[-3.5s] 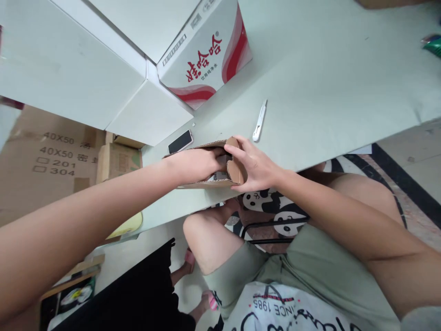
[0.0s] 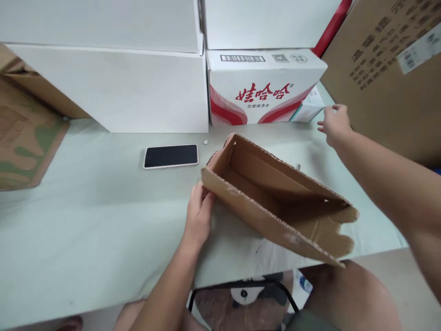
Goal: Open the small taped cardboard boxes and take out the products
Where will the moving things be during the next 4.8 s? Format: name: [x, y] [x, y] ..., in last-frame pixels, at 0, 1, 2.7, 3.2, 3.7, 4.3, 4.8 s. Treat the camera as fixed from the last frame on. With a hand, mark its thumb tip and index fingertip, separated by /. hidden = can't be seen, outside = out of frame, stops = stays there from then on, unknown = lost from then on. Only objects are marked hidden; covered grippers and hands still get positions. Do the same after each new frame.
small brown cardboard box: [276, 200] [387, 133] [322, 107] stops
cardboard box with green print: [26, 133] [26, 133] [26, 133] [4, 136] outside outside [40, 154]
left hand: [211, 189]/[215, 179] [211, 208]/[218, 199] [160, 203]/[160, 208] unknown
right hand: [326, 112]/[323, 112] outside outside unknown

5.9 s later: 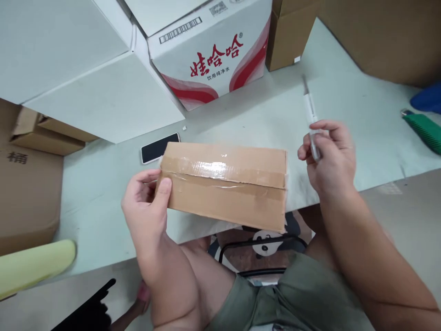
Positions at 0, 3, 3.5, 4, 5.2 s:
white utility knife: [311, 118] hidden [276, 253] [387, 167] hidden
cardboard box with green print: [224, 184] [256, 187] [255, 186] [253, 186] [245, 206]
left hand: [167, 176]/[156, 171] [195, 204]/[189, 165] [188, 212]/[186, 169] [174, 202]/[181, 204] [168, 274]/[190, 272]

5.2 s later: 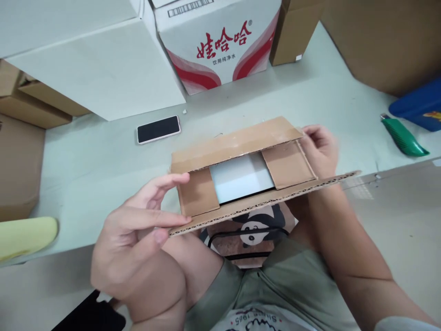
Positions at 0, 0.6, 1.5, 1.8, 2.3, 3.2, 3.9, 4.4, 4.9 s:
cardboard box with green print: [245, 177] [234, 175] [235, 182] [237, 165] [239, 169] [282, 165] [263, 174] [266, 170] [257, 153]
light blue product box: [241, 177] [241, 177] [241, 177] [241, 177] [247, 177] hidden [261, 159] [303, 156] [310, 147]
left hand: [173, 225]/[195, 222] [155, 214]/[191, 216] [211, 191]/[201, 201] [171, 174]/[141, 191] [213, 157]/[186, 176] unknown
right hand: [300, 133]/[297, 136] [274, 201]/[264, 178] [262, 210]/[245, 196] [272, 205]/[253, 189] [275, 206]/[254, 187] [296, 213]/[287, 191] [285, 208]/[273, 191] [288, 207]/[279, 190] [264, 199]/[259, 183]

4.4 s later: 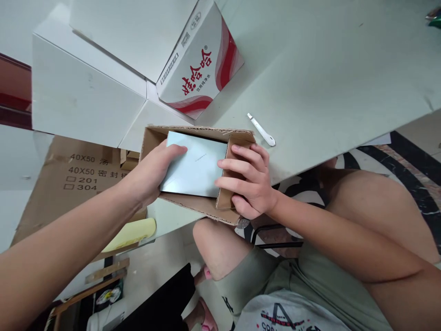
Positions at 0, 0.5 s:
cardboard box with green print: [196, 175] [196, 164]
left hand: [189, 146]/[192, 146] [211, 166]/[196, 143]
right hand: [231, 195]/[213, 185] [218, 192]/[200, 183]

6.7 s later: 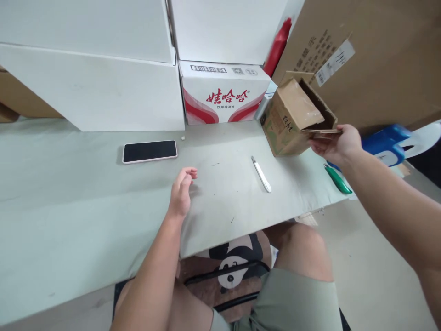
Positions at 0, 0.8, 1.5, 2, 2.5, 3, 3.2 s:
cardboard box with green print: [298, 118] [276, 94] stops
small taped brown cardboard box: [24, 97] [24, 97] [24, 97] outside [77, 189] [179, 204] [205, 190]
left hand: [189, 173]/[196, 173] [178, 172]/[191, 173] [20, 217]/[64, 204] [5, 215]/[50, 202] outside [127, 184]/[125, 181] [159, 182]/[153, 177]
right hand: [331, 130]/[320, 131] [239, 122]/[232, 135] [5, 137]/[1, 118] [4, 111]/[14, 93] [115, 198]/[104, 185] [256, 184]/[255, 177] [263, 183]/[257, 175]

